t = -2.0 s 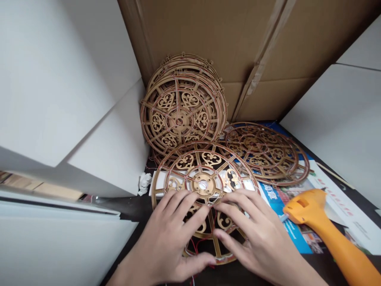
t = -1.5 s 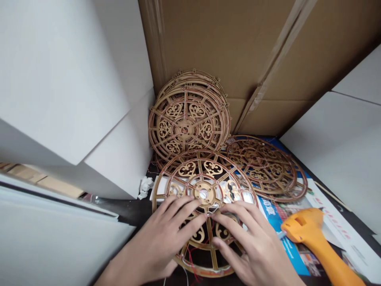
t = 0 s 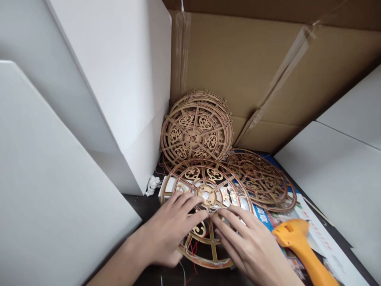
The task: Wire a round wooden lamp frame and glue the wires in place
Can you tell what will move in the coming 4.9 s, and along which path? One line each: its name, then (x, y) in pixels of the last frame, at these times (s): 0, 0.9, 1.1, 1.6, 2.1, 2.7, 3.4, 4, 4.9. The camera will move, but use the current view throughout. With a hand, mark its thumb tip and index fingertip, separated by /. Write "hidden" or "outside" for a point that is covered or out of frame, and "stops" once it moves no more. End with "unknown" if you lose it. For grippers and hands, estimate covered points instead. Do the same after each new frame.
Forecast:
left hand: (175, 243)/(208, 216) (179, 241)/(209, 218) (178, 240)/(211, 217) (181, 240)/(207, 217) (180, 241)/(205, 216) (182, 243)/(205, 215) (185, 245)/(205, 214) (186, 245)/(207, 214) (182, 241)/(208, 218)
right hand: (223, 228)/(211, 218) (227, 223)/(217, 217) (223, 224)/(214, 221) (218, 215)/(211, 215) (220, 217)/(212, 218) (215, 209)/(218, 212) (214, 207)/(216, 211) (214, 204)/(215, 210) (221, 222)/(216, 217)

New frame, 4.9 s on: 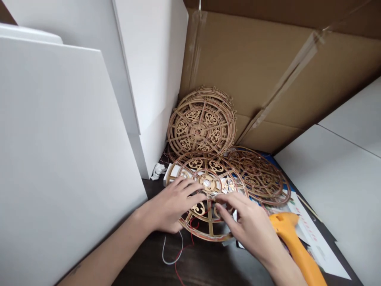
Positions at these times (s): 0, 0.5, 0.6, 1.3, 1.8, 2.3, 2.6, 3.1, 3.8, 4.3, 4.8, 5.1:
left hand: (183, 216)/(208, 199) (181, 215)/(208, 198) (182, 215)/(208, 198) (194, 229)/(210, 196) (199, 245)/(216, 192) (201, 246)/(215, 192) (202, 244)/(213, 192) (198, 243)/(212, 190) (207, 243)/(212, 191) (202, 242)/(211, 193) (204, 242)/(211, 193) (206, 243)/(212, 192)
right hand: (219, 202)/(215, 199) (210, 212)/(210, 197) (211, 211)/(210, 197) (215, 208)/(211, 198) (220, 205)/(213, 196) (219, 205)/(213, 197) (220, 204)/(214, 195) (219, 205)/(212, 194) (218, 204)/(213, 195) (217, 205)/(213, 197) (218, 207)/(215, 206) (220, 207)/(216, 210)

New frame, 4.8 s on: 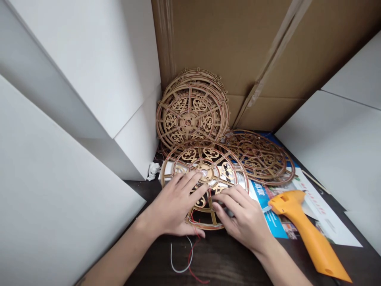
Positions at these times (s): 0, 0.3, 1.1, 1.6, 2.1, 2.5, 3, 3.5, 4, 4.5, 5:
left hand: (206, 238)/(208, 186) (208, 239)/(208, 185) (212, 239)/(208, 183) (212, 236)/(209, 186) (215, 242)/(209, 183) (214, 239)/(210, 183) (216, 238)/(208, 184) (215, 240)/(208, 186) (214, 240)/(208, 185) (213, 232)/(208, 180) (209, 229)/(208, 180)
right hand: (216, 201)/(213, 200) (218, 201)/(214, 205) (213, 199)/(211, 187) (212, 199)/(211, 187) (212, 198)/(211, 186) (214, 199)/(211, 188) (213, 197)/(209, 189) (210, 198)/(209, 191) (213, 195)/(208, 191) (213, 194)/(207, 190) (216, 194)/(213, 184)

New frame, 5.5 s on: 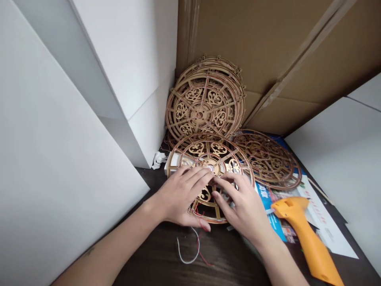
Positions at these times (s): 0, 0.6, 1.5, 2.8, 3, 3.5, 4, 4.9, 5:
left hand: (214, 228)/(214, 176) (213, 228)/(215, 176) (211, 228)/(211, 185) (209, 227)/(209, 185) (208, 226)/(210, 186) (210, 226)/(211, 184) stops
right hand: (215, 191)/(213, 179) (216, 191)/(213, 183) (219, 183)/(214, 184) (218, 179)/(214, 182) (217, 180)/(213, 184) (215, 181)/(212, 184) (216, 183)/(213, 184) (220, 183)/(213, 185) (219, 182)/(213, 184)

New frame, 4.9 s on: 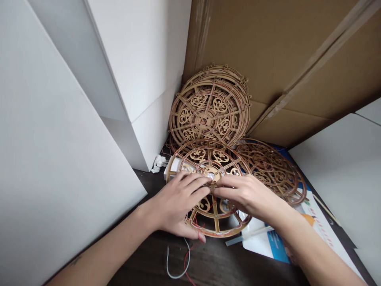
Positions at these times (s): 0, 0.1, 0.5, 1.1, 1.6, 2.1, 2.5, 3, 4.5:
left hand: (209, 243)/(211, 194) (209, 244)/(211, 192) (209, 244)/(211, 193) (208, 244)/(216, 193) (208, 244)/(217, 195) (208, 243)/(217, 194) (207, 243)/(218, 193) (206, 244)/(219, 194) (205, 242)/(217, 196)
right hand: (221, 194)/(213, 194) (220, 193)/(214, 194) (218, 190)/(215, 192) (219, 189)/(222, 192) (221, 189)/(220, 191) (221, 190)/(220, 192) (221, 186)/(221, 190) (220, 187)/(220, 190) (235, 205)/(243, 221)

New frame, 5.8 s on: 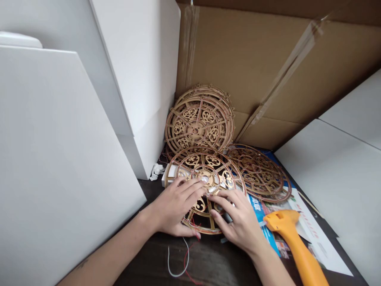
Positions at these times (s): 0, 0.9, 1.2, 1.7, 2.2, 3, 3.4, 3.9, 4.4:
right hand: (213, 207)/(210, 198) (213, 206)/(209, 196) (213, 205)/(209, 197) (213, 205)/(209, 197) (224, 203)/(224, 205) (222, 203)/(219, 202) (218, 203)/(215, 196) (214, 202)/(211, 194) (211, 201)/(210, 193)

